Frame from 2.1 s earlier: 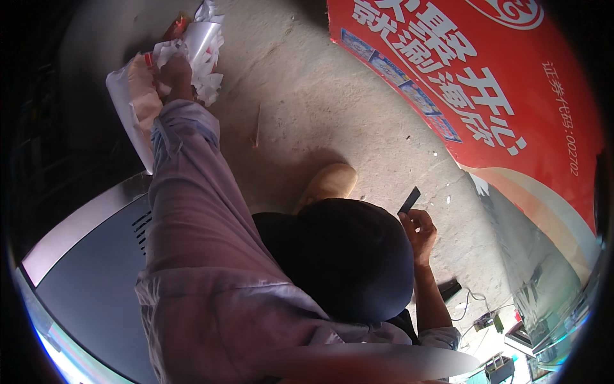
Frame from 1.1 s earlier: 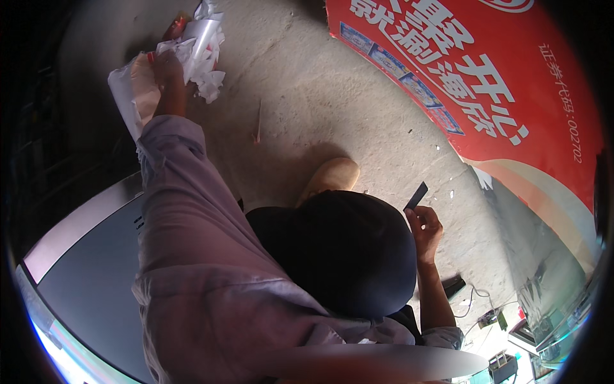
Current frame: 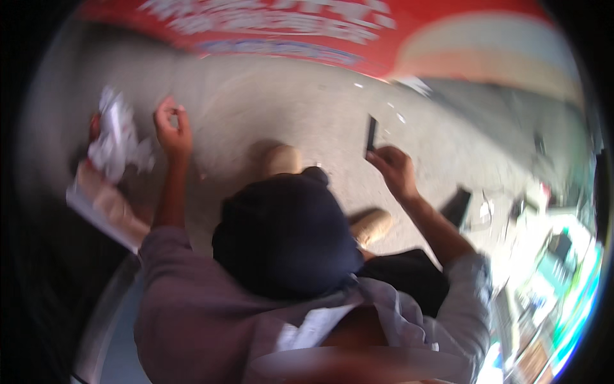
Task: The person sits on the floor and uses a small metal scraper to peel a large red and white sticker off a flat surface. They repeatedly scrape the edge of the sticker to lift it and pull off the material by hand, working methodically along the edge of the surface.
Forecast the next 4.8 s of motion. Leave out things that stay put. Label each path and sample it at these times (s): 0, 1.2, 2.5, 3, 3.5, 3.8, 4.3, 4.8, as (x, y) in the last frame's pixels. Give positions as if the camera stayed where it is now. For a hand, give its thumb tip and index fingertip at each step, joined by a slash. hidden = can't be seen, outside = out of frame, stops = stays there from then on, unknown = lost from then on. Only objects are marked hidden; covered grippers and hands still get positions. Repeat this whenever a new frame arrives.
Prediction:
black metal scraper blade: (370, 135) (414, 96) (414, 85) (414, 84) (417, 85) (414, 85) (411, 84) (425, 91)
left hand: (181, 109)/(170, 100) (423, 96)/(431, 95) (439, 95)/(439, 92) (436, 91)/(436, 90) (439, 95)/(440, 92) (438, 94)/(438, 91) (432, 92)/(430, 89) (439, 94)/(438, 90)
right hand: (369, 156)/(374, 158) (407, 97)/(403, 95) (401, 77)/(399, 76) (401, 75)/(397, 78) (404, 78)/(401, 79) (402, 77)/(399, 78) (397, 76)/(396, 79) (415, 90)/(416, 91)

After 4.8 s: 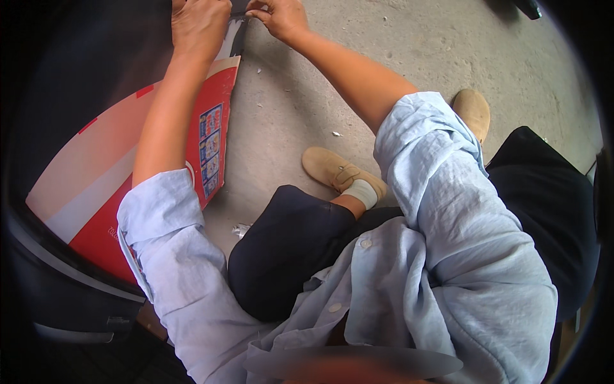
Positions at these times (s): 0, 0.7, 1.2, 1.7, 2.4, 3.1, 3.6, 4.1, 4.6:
black metal scraper blade: (239, 12) (242, 16) (255, 53) (268, 88) (290, 90) stops
left hand: (224, 10)/(219, 12) (228, 20)/(224, 18) (239, 18)/(237, 18) (260, 98)/(251, 100) (280, 103)/(272, 107) stops
right hand: (249, 14)/(253, 9) (253, 13)/(253, 12) (256, 23)/(256, 20) (247, 32)/(251, 19) (244, 23)/(246, 19) (248, 26)/(255, 17) (249, 28)/(256, 20) (243, 24)/(251, 22) (248, 19)/(255, 17)

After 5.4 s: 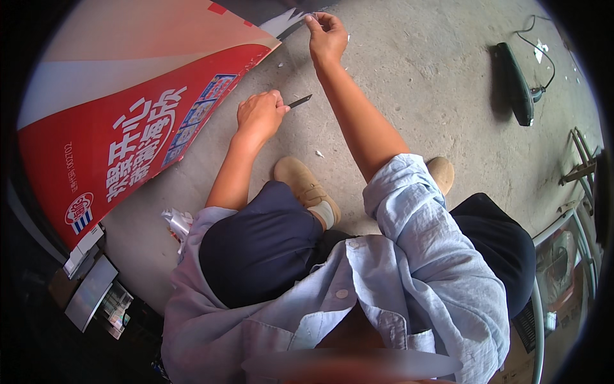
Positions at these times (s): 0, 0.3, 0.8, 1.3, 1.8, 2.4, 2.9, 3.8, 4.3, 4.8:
black metal scraper blade: (299, 102) (300, 102) (300, 102) (296, 97) (287, 87) (289, 71) (309, 50) (332, 43) (342, 63) (301, 47)
small translucent sticker scrap: (308, 16) (305, 16) (302, 23) (321, 39) (324, 51) (328, 54) hidden hidden hidden hidden
left hand: (286, 108)/(276, 107) (287, 108)/(276, 107) (287, 108)/(277, 107) (283, 103)/(272, 104) (275, 95)/(265, 97) (276, 82)/(266, 85) (296, 62)/(290, 68) (319, 54)/(316, 61) (318, 71)/(304, 74) (289, 48)/(277, 47)
right hand: (304, 18)/(311, 18) (304, 18)/(310, 18) (302, 27)/(308, 26) (323, 38)/(322, 33) (331, 39)/(329, 45) (331, 46)/(338, 35) (346, 14)/(341, 18) (410, 32)/(414, 24) (364, 36)/(358, 28) (312, 46)/(312, 41)

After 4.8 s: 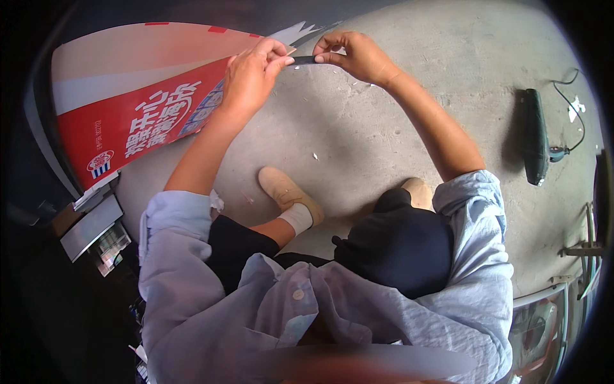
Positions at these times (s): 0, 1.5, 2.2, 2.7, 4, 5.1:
black metal scraper blade: (304, 60) (303, 26) (301, 26) (301, 24) (311, 27) (322, 30)
left hand: (291, 61)/(282, 58) (284, 28)/(280, 31) (286, 27)/(283, 29) (285, 27)/(280, 29) (296, 24)/(293, 28) (312, 30)/(308, 28)
right hand: (315, 60)/(317, 54) (314, 26)/(322, 26) (313, 26)/(322, 27) (314, 25)/(321, 25) (316, 30)/(323, 30) (325, 32)/(331, 33)

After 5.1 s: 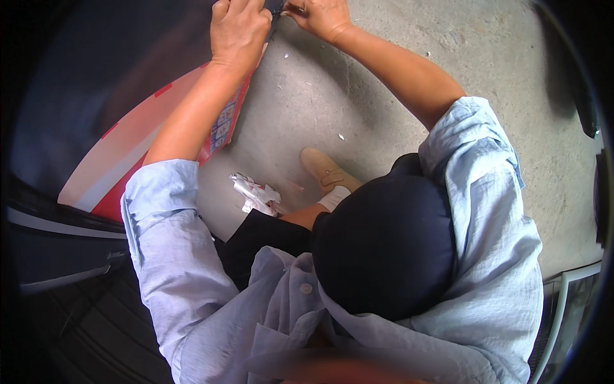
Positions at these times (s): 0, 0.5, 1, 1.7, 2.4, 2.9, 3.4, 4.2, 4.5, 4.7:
black metal scraper blade: (277, 13) (277, 17) outside outside (341, 32) (338, 35) (340, 35) stops
left hand: (261, 22)/(257, 22) (263, 21)/(256, 25) (266, 4)/(262, 5) (273, 7)/(269, 10) (274, 20)/(281, 19) (265, 22)/(269, 22) (262, 32)/(264, 36) (286, 26)/(281, 30) (284, 19)/(279, 23) (277, 16)/(276, 21)
right hand: (285, 11)/(292, 9) (290, 14)/(293, 11) outside outside (356, 42)/(363, 37) (353, 47)/(359, 42) (355, 48)/(362, 43) stops

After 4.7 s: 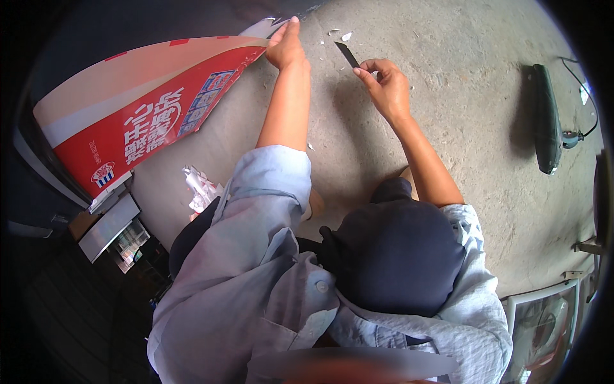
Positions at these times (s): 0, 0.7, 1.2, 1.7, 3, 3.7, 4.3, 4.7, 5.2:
white sticker strip: hidden hidden hidden (282, 24) (274, 31) (268, 35) (263, 43) (258, 69) (309, 48)
left hand: (295, 20)/(291, 24) (295, 21)/(289, 22) (292, 22)/(290, 23) (292, 27)/(285, 30) (276, 39)/(272, 43) (264, 41)/(260, 47) (256, 54)/(254, 59) (249, 77)/(248, 82) (297, 47)/(295, 43)

